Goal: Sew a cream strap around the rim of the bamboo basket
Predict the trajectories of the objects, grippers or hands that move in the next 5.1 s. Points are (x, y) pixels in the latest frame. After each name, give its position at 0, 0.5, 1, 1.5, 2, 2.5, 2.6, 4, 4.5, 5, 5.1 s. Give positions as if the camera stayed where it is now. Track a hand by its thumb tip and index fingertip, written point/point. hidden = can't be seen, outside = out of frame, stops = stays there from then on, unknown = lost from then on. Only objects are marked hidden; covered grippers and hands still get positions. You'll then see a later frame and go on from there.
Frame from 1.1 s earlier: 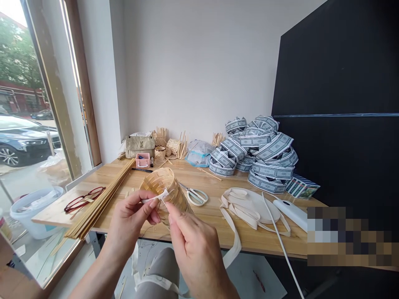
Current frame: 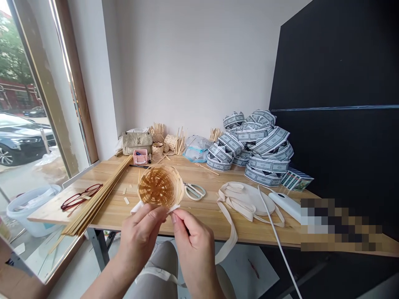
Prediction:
woven bamboo basket: (160, 188) (160, 188) (165, 191) (165, 196) (158, 187) (157, 186) (157, 190) (118, 159) (120, 158) (146, 161) (143, 159)
cream fabric strap: (171, 209) (169, 208) (172, 212) (150, 215) (166, 204) (143, 198) (146, 202) (118, 176) (124, 168) (150, 177) (148, 173)
needle with dark thread: (171, 214) (172, 214) (167, 201) (173, 214) (185, 196) (165, 198) (167, 195) hidden (187, 189) (163, 191) (162, 192)
left hand: (163, 211)/(169, 211) (162, 210)/(169, 210) (166, 216)/(173, 215) (171, 222)/(178, 217) (157, 203)/(164, 207) (161, 211)/(172, 214) (162, 212)/(172, 216) (115, 175)/(121, 179) (117, 169)/(122, 173) (137, 178)/(143, 180) (137, 176)/(143, 179)
right hand: (178, 213)/(167, 222) (181, 221)/(173, 203) (184, 217)/(170, 215) (184, 221)/(171, 215) (191, 199)/(181, 200) (174, 191)/(168, 198) (174, 190)/(169, 197) unknown

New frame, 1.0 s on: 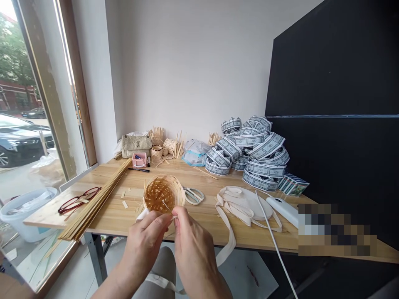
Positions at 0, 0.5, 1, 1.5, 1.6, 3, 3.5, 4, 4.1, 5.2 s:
woven bamboo basket: (164, 196) (164, 201) (157, 191) (157, 191) (157, 194) (119, 164) (121, 162) (146, 166) (144, 164) (134, 169)
cream fabric strap: (171, 217) (149, 220) (165, 208) (142, 203) (145, 206) (118, 180) (124, 172) (150, 181) (149, 178) (136, 180)
needle with dark thread: (166, 206) (172, 219) (184, 201) (164, 203) (166, 200) hidden (186, 193) (162, 195) (161, 197) hidden
left hand: (165, 221)/(172, 220) (170, 228)/(177, 222) (156, 208)/(163, 212) (160, 216)/(171, 220) (161, 217)/(171, 221) (115, 180)/(121, 183) (118, 174)/(122, 177) (137, 182)/(143, 184) (138, 180)/(143, 184) (129, 179)/(131, 183)
right hand: (183, 222)/(169, 220) (182, 226)/(170, 220) (190, 204)/(180, 205) (173, 196)/(168, 203) (174, 194)/(168, 202) unknown

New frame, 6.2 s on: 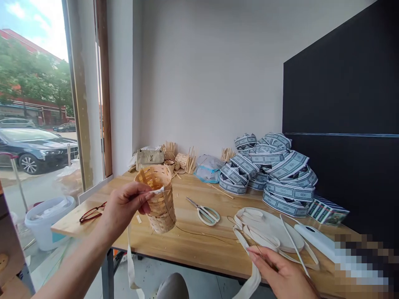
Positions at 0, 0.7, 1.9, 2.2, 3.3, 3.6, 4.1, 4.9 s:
woven bamboo basket: (158, 198) (179, 196) (171, 188) (184, 205) (205, 259) (204, 261) (199, 263) (196, 263)
cream fabric strap: (157, 192) (187, 211) (180, 209) (192, 220) (193, 234) (189, 236) (191, 234) (195, 230)
needle with dark thread: (203, 233) (188, 229) (197, 233) (203, 233) hidden hidden hidden hidden
left hand: (152, 192)/(153, 197) (178, 213)/(182, 218) (170, 211)/(176, 215) (182, 220)/(187, 224) (184, 248)/(176, 246) (176, 225)/(173, 228) (184, 226)/(177, 228) (180, 219)/(189, 228)
right hand: (243, 246)/(239, 246) (189, 228)/(195, 246) (203, 237)/(208, 264) (203, 234)/(195, 209) (215, 233)/(216, 247) (213, 235)/(217, 248) (212, 235)/(215, 247) (210, 232)/(210, 243)

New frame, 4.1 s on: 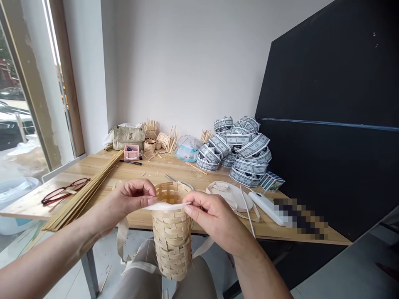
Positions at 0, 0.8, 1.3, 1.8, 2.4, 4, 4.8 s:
woven bamboo basket: (172, 230) (170, 230) (172, 228) (168, 189) (172, 180) hidden hidden
cream fabric strap: (166, 206) (170, 202) (171, 198) (172, 185) (175, 183) hidden hidden
needle with dark thread: hidden hidden hidden hidden (180, 183) (191, 176) (188, 181)
left hand: (160, 200)/(152, 203) (156, 194)/(164, 201) (157, 194)/(167, 202) (170, 181)/(159, 189) (172, 179)/(171, 190) unknown
right hand: (185, 205)/(187, 215) (184, 203)/(183, 213) (184, 198)/(183, 208) (179, 185)/(175, 192) (180, 182)/(175, 188) (199, 172)/(193, 178) (195, 177)/(196, 184)

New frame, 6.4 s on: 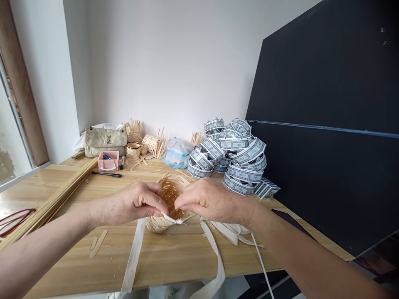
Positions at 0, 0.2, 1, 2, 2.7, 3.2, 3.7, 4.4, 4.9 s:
woven bamboo basket: (170, 199) (171, 200) (169, 213) (164, 199) (160, 197) (159, 196) (157, 195) (156, 184) (144, 181)
cream fabric strap: (171, 219) (171, 225) (166, 243) (167, 227) (168, 212) (157, 204) (152, 203) (157, 206) (154, 204)
needle with dark thread: (177, 213) (176, 218) (171, 233) (167, 224) (175, 214) hidden hidden (165, 208) (165, 208)
left hand: (165, 215)/(173, 221) (164, 216)/(172, 226) (158, 225)/(164, 241) (160, 219)/(165, 230) (164, 207)/(172, 214) (158, 202)/(159, 209) (153, 203)/(146, 201) (153, 203)/(162, 198) (140, 205)/(155, 199)
right hand: (183, 204)/(175, 213) (182, 207)/(179, 218) (173, 218)/(178, 228) (166, 215)/(173, 225) (169, 213)/(157, 199) (167, 209)/(157, 201) (166, 209)/(158, 204) (172, 200)/(166, 196) (168, 212)/(166, 193)

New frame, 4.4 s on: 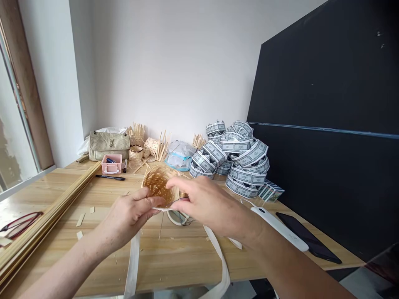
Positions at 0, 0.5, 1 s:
woven bamboo basket: (160, 188) (148, 185) (144, 187)
needle with dark thread: (169, 212) (168, 211) (161, 222)
left hand: (157, 207)/(165, 201) (144, 208)/(158, 202) (140, 211)/(153, 204)
right hand: (176, 204)/(169, 199) (172, 216)/(170, 197) (163, 234)/(173, 253)

